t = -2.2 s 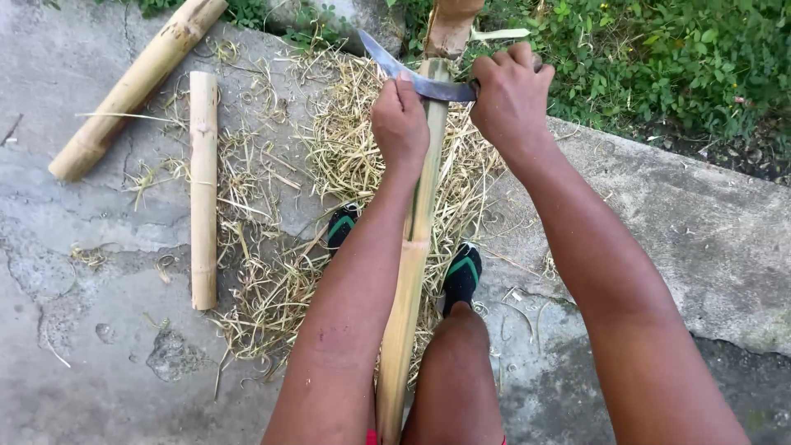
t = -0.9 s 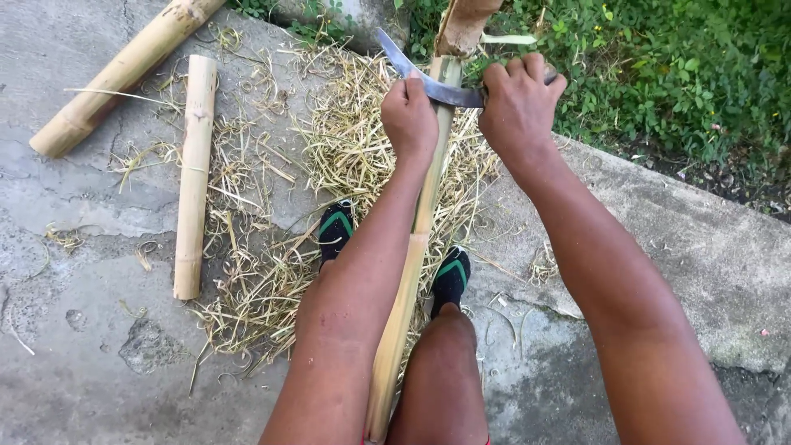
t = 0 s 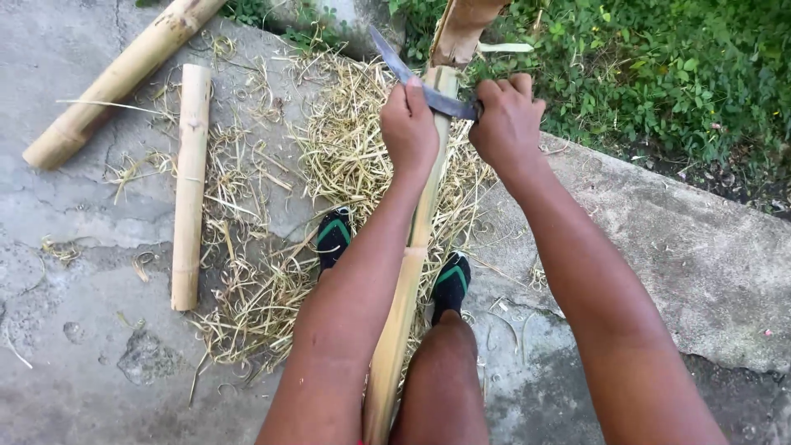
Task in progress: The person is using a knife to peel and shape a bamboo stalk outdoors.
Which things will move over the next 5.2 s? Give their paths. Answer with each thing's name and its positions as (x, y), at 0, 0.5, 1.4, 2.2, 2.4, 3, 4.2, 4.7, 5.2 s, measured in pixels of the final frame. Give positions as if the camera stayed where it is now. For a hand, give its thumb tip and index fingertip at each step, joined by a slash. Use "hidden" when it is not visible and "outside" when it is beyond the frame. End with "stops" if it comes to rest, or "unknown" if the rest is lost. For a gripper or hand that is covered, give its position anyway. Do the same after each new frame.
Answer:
curved knife with dark handle: (445, 105) (446, 108) (453, 104) (457, 94) (457, 85) (455, 84) (465, 91) (462, 94) (455, 117)
long green bamboo stalk: (414, 253) (414, 253) (427, 267) (427, 253) stops
left hand: (415, 77)/(426, 96) (420, 82)/(432, 101) (477, 179)/(459, 155) (427, 76)/(435, 91) (426, 62)/(436, 79) (423, 63)/(434, 79) (436, 68)/(445, 83) (428, 74)/(440, 88) (431, 94)/(435, 104)
right hand: (486, 107)/(483, 99) (484, 112)/(480, 105) (495, 120)/(497, 99) (505, 95)/(504, 85) (505, 88)/(503, 77) (505, 96)/(501, 80) (508, 104)/(507, 91) (510, 102)/(507, 91) (494, 124)/(491, 106)

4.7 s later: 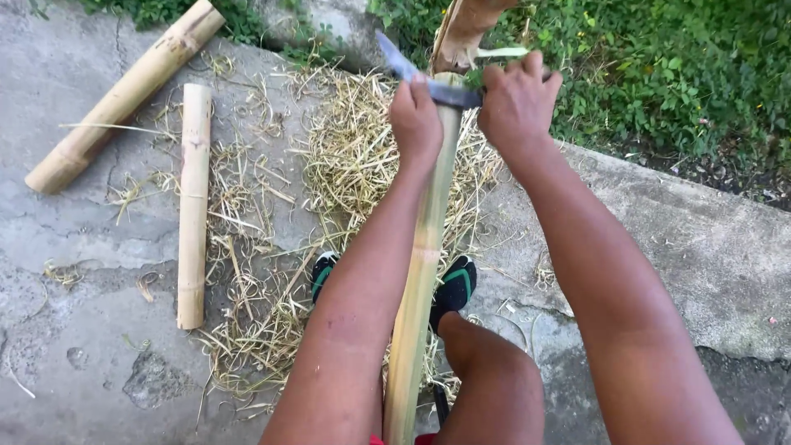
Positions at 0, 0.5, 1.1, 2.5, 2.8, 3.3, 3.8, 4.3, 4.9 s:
curved knife with dark handle: (450, 95) (445, 117) (465, 98) (457, 74) (453, 73) (460, 106) (465, 94) (473, 66) (472, 63)
left hand: (416, 78)/(429, 91) (420, 95)/(424, 105) (449, 69)/(446, 88) (436, 55)/(442, 78) (437, 69)/(439, 91) (437, 65)/(438, 82) (447, 54)/(447, 69) (453, 37)/(452, 57) (448, 40)/(444, 62)
right hand: (496, 99)/(493, 89) (483, 122)/(479, 105) (497, 110)/(494, 96) (494, 85)/(491, 76) (492, 98)/(489, 81) (491, 116)/(489, 102) (492, 103)/(490, 96) (499, 90)/(497, 78) (497, 80)/(497, 71)

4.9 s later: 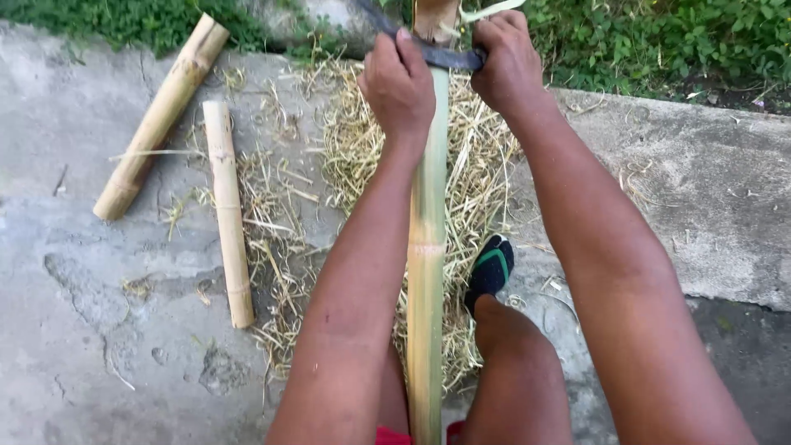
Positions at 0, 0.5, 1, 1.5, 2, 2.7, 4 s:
curved knife with dark handle: (445, 57) (541, 177) (520, 174) (510, 178) (460, 111) (447, 87) (431, 89)
long green bamboo stalk: (426, 248) (421, 248) (412, 284) (436, 268) (444, 253) stops
left hand: (405, 43)/(410, 64) (452, 198)/(402, 169) (449, 230)/(431, 199) (451, 205)/(416, 175) (407, 84)/(423, 104) (398, 71)/(410, 87) (374, 71)/(384, 84)
right hand: (483, 65)/(480, 56) (486, 189)/(495, 191) (479, 205)/(486, 202) (510, 186)/(525, 181) (505, 97)/(510, 93) (499, 72)/(498, 70) (472, 66)/(472, 55)

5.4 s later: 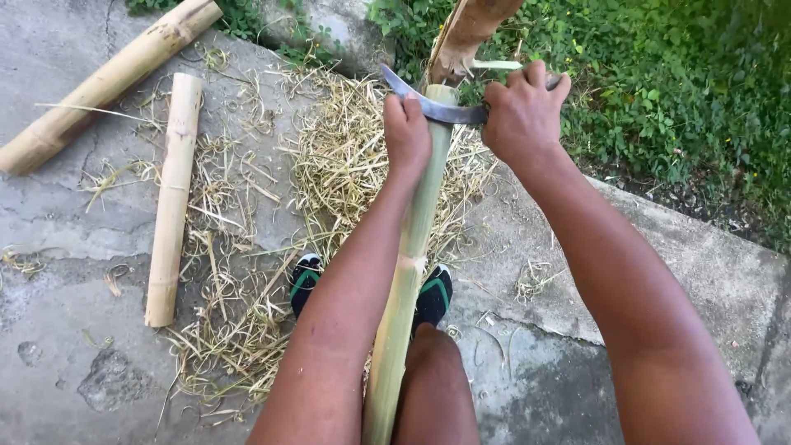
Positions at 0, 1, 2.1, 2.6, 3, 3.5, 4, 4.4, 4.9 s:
curved knife with dark handle: (452, 114) (488, 341) (490, 308) (510, 321) (519, 314) (446, 206) (425, 219) (421, 228) (421, 299)
long green bamboo stalk: (410, 263) (411, 241) (408, 247) (416, 231) stops
left hand: (409, 90)/(413, 103) (420, 363)/(381, 326) (418, 344)/(385, 302) (423, 247)/(409, 230) (340, 263)/(339, 269) (403, 192)/(391, 159) (386, 206)/(383, 205) (384, 218)/(382, 219) (379, 293)/(378, 301)
right hand: (490, 110)/(495, 98) (482, 367)/(500, 358) (495, 337)/(508, 328) (515, 346)/(527, 342) (509, 347)/(524, 337) (456, 225)/(455, 242) (442, 233)/(446, 253) (438, 241)/(447, 259) (437, 310)/(447, 321)

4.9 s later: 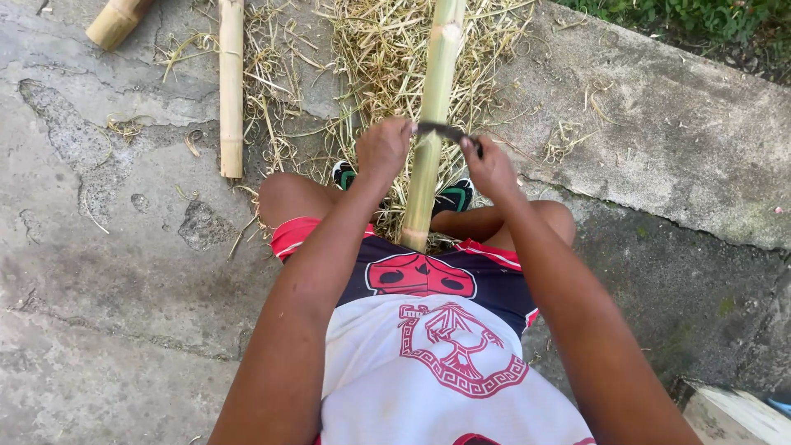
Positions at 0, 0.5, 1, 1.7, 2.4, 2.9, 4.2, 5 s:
curved knife with dark handle: (449, 132) (434, 221) (434, 151) (521, 160) (510, 117) (458, 46) (459, 44) (447, 75)
left hand: (409, 124)/(409, 135) (399, 227)/(396, 229) (394, 145)/(391, 153) (429, 260)/(434, 225) (380, 111)/(378, 97) (440, 18)/(426, 18) (438, 26)/(430, 18) (415, 44)/(423, 65)
right hand: (463, 141)/(472, 159) (451, 224)/(462, 224) (450, 157)/(459, 166) (517, 187)/(502, 193) (510, 154)/(509, 154) (470, 58)/(471, 84) (469, 51)/(472, 76) (481, 85)/(473, 65)

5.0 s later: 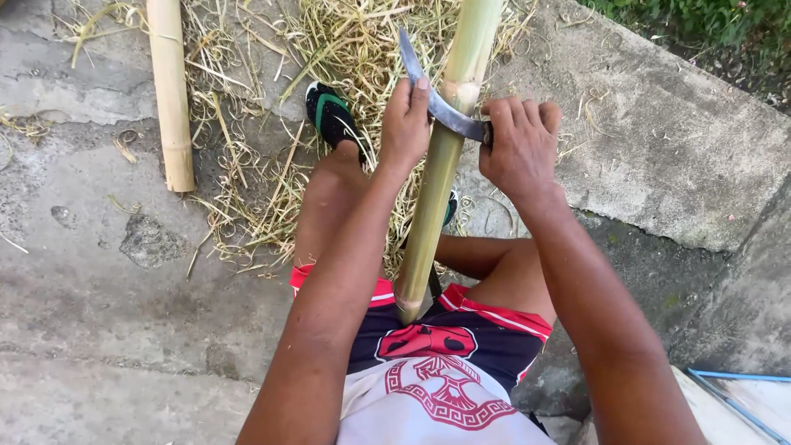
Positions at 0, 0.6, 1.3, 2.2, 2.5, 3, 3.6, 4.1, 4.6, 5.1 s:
curved knife with dark handle: (457, 121) (466, 104) (466, 107) (473, 81) (477, 79) (477, 83) (476, 94) (474, 97) (471, 91) (469, 79)
left hand: (423, 81)/(428, 100) (432, 66)/(444, 86) (435, 73)/(440, 92) (447, 42)/(443, 52) (449, 39)/(434, 67) (451, 48)/(431, 78) (452, 57)/(433, 88) (451, 52)/(434, 81) (447, 57)/(430, 87) (445, 52)/(430, 83)
right hand: (494, 137)/(489, 118) (507, 107)/(505, 111) (508, 113)/(503, 109) (491, 84)/(492, 115) (493, 82)/(489, 113) (491, 91)/(488, 121) (492, 107)/(483, 131) (493, 101)/(488, 125) (489, 102)/(488, 129) (488, 93)/(492, 122)

